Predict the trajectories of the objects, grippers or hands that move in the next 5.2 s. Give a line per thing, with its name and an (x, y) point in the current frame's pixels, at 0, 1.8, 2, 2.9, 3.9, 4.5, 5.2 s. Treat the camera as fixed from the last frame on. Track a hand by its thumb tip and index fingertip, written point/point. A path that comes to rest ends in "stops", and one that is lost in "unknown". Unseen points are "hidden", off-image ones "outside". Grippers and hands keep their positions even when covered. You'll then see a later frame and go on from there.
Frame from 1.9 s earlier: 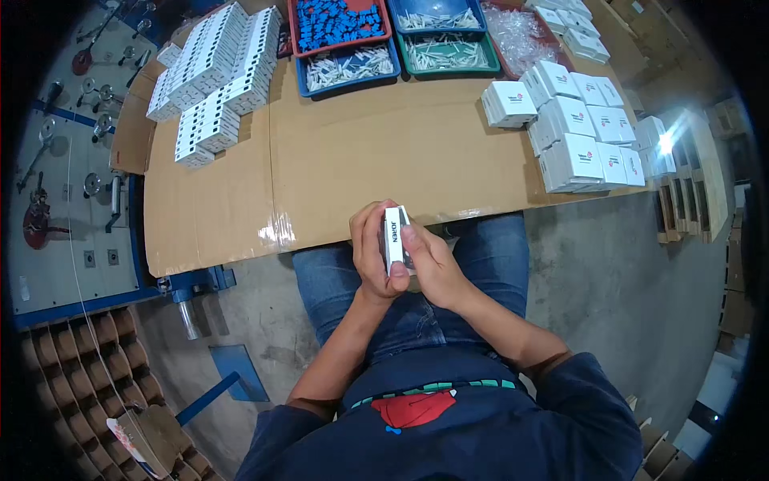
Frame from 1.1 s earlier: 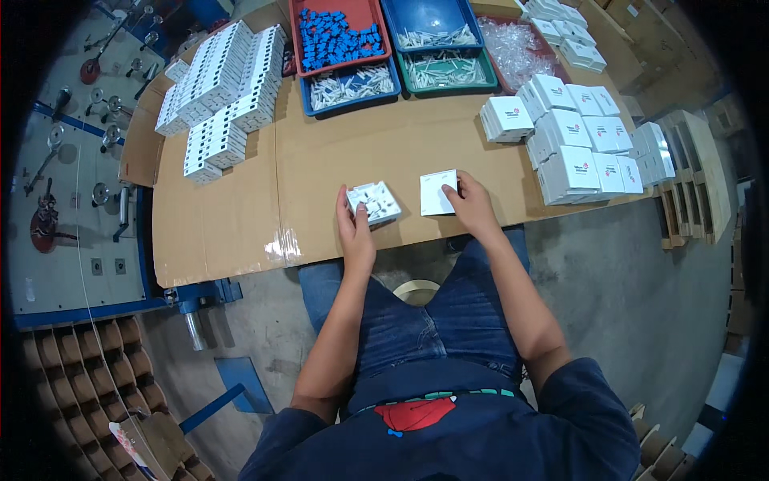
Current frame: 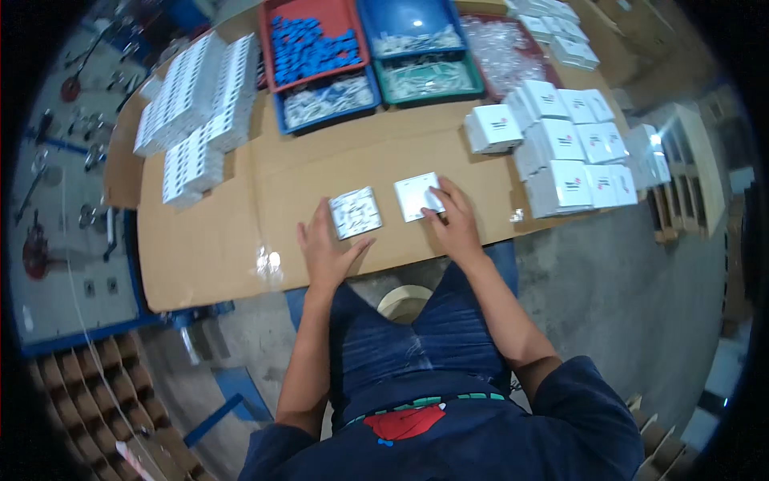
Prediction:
small clear zip bag: hidden hidden hidden (525, 55) (474, 204) (444, 214) (440, 224)
left hand: (370, 241)/(329, 200) (350, 250)/(320, 219) (352, 247)/(323, 217) (371, 201)/(361, 181) (381, 184)/(388, 175) (425, 208)/(436, 208) (410, 224)/(420, 228)
right hand: (426, 211)/(431, 192) (528, 57)/(524, 52) (533, 63)/(529, 60) (542, 61)/(540, 61) (492, 194)/(480, 188) (471, 214)/(461, 201) (460, 215)/(451, 211)

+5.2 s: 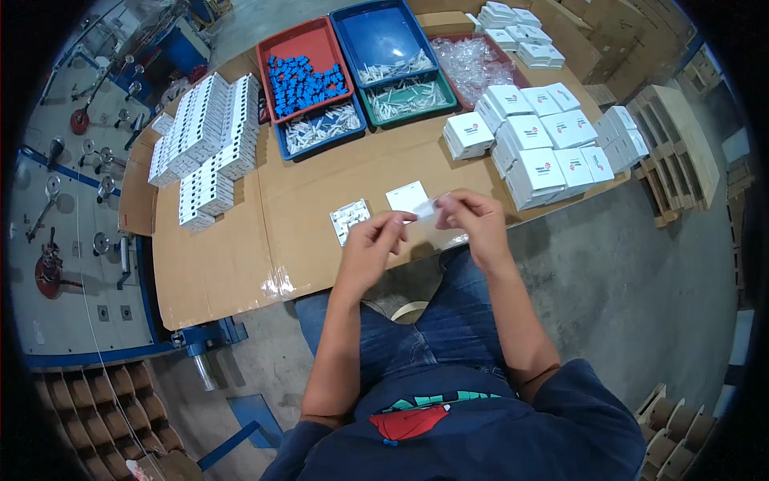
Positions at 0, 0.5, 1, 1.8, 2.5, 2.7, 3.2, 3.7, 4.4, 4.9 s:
small clear zip bag: (424, 216) (423, 215) (409, 215) (400, 234) (404, 245) (402, 245) (394, 251) (392, 266) (396, 252) (374, 233)
left hand: (398, 219)/(408, 224) (411, 214)/(410, 211) (403, 223)/(390, 211) (398, 235)/(399, 221) (420, 262)/(403, 225) (413, 256)/(403, 227) (403, 257)/(396, 236) (403, 270)/(395, 251) (407, 257)/(400, 236) (390, 235)/(374, 215)
right hand: (440, 206)/(433, 204) (441, 202)/(431, 199) (431, 209)/(425, 204) (412, 240)/(412, 230) (423, 253)/(403, 239) (419, 254)/(399, 238) (415, 201)/(406, 191) (417, 68)/(409, 68) (395, 77)/(397, 71) (401, 65)/(399, 63)

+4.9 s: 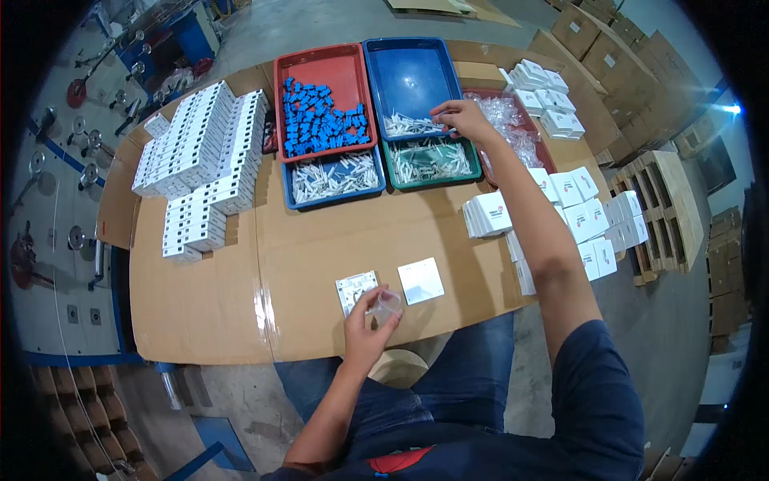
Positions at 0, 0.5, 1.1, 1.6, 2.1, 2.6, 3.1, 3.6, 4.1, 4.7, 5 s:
small clear zip bag: (384, 308) (392, 310) (376, 334) (380, 335) (376, 339) (379, 330) (386, 339) (385, 345) (370, 332) (367, 341) (362, 337)
small white plastic pin: (430, 118) (401, 298) (380, 348) (382, 349) (379, 353) (382, 345) hidden hidden hidden hidden hidden
small white plastic pin: hidden hidden hidden hidden hidden (414, 217) (390, 343) hidden hidden hidden hidden
left hand: (400, 313)/(386, 289) (410, 318)/(391, 286) (354, 320)/(394, 304) (361, 323)/(388, 312) (358, 328)/(381, 319) (351, 317)/(386, 312) (358, 324)/(395, 320) (343, 326)/(395, 316) (346, 317)/(381, 313) (342, 328)/(381, 323) (342, 324)/(375, 318)
right hand: (435, 120)/(432, 116) (412, 294)/(411, 286) (421, 298)/(419, 291) (422, 202)/(423, 200) (412, 161)/(413, 156) (416, 221)/(419, 212) (398, 338)/(397, 330) (396, 333)/(392, 331) (373, 306)/(367, 299) (348, 162)/(345, 159) (348, 168)/(348, 164)

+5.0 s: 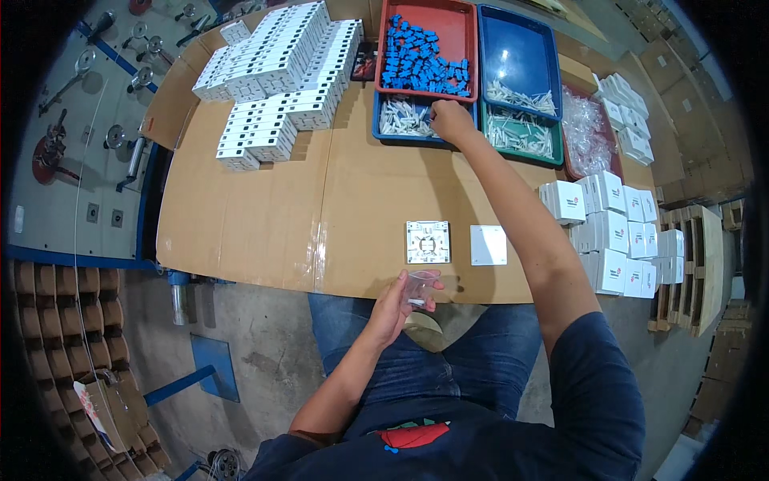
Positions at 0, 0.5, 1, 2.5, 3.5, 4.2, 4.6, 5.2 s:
small clear zip bag: (418, 289) (416, 276) (437, 286) (434, 290) (443, 293) (446, 291) (457, 283) (467, 287)
small white plastic pin: hidden (440, 142) (437, 274) hidden hidden hidden hidden hidden
small white plastic pin: hidden hidden hidden hidden hidden (533, 123) (492, 240) (469, 294)
left hand: (402, 270)/(435, 273) (392, 255)/(431, 258) (416, 255)/(453, 258) (412, 269)/(448, 271) (428, 271)/(461, 276) (431, 268)/(466, 272) (440, 257)/(479, 261) (444, 257)/(491, 264)
right hand: (434, 121)/(435, 116) (444, 144)/(445, 141) (449, 271)/(446, 264) (536, 133)/(534, 131) (531, 130)/(534, 121) (536, 120)/(535, 124) (506, 235)/(506, 229) (488, 289)/(490, 279)

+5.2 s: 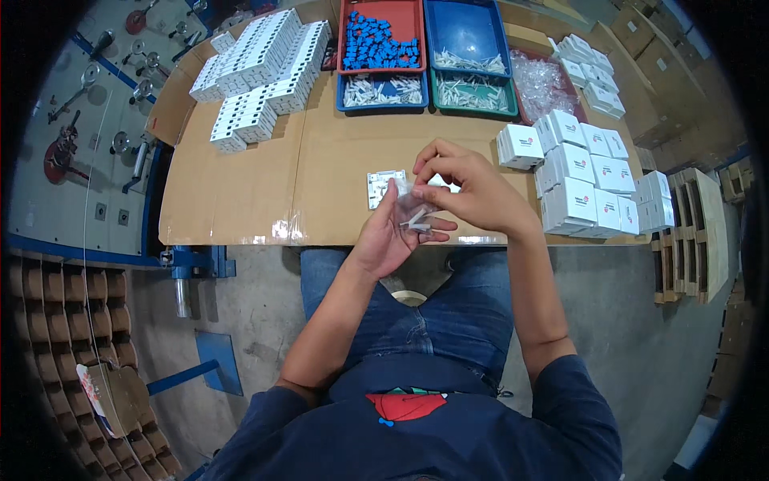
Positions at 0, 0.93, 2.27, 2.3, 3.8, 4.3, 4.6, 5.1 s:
small clear zip bag: (413, 209) (412, 225) (397, 203) (397, 205) (410, 206) (413, 214) stops
left hand: (387, 180)/(435, 186) (392, 204)/(429, 216) (372, 183)/(420, 185) (371, 184)/(419, 185) (397, 203)/(402, 193) (403, 212)/(406, 203) stops
right hand: (423, 197)/(424, 189) (512, 72)/(507, 70) (437, 166)/(437, 160) (436, 169)/(435, 162) (429, 201)/(424, 195) (426, 213)/(426, 205) (422, 214)/(422, 207) (417, 213)/(417, 206)

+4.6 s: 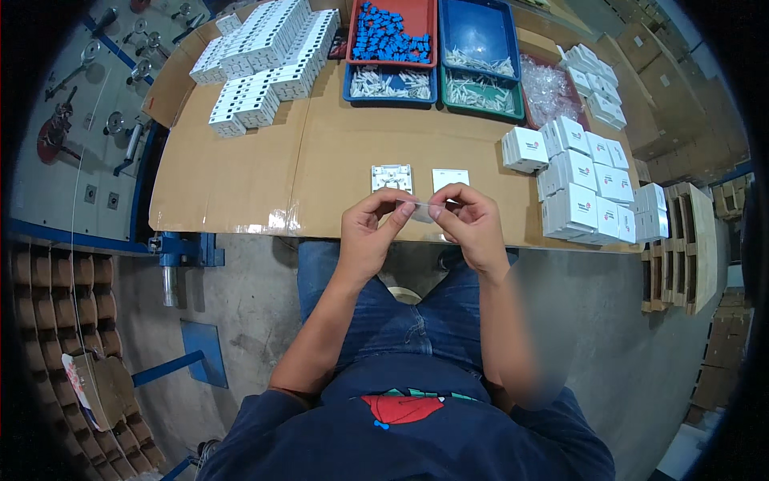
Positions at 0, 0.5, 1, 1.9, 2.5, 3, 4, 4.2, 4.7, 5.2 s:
small clear zip bag: (421, 213) (419, 210) (413, 211) (409, 211) (414, 211) (411, 218) (409, 234) (404, 231) (408, 228) (394, 184)
left hand: (410, 209)/(413, 201) (409, 206)/(412, 196) (406, 200)/(406, 197) (400, 196)/(403, 193) (406, 204)/(406, 198) (407, 211)/(412, 205) (407, 208)/(416, 203) (401, 206)/(410, 199) (398, 218)/(414, 227) (387, 195)/(390, 181)
right hand: (431, 210)/(431, 202) (425, 209)/(425, 201) (418, 205)/(419, 201) (415, 204)/(417, 204) (423, 210)/(420, 202) (424, 217)/(419, 215) (418, 219)/(420, 222) (417, 222)/(409, 220) (423, 223)/(418, 220) (408, 190)/(408, 185)

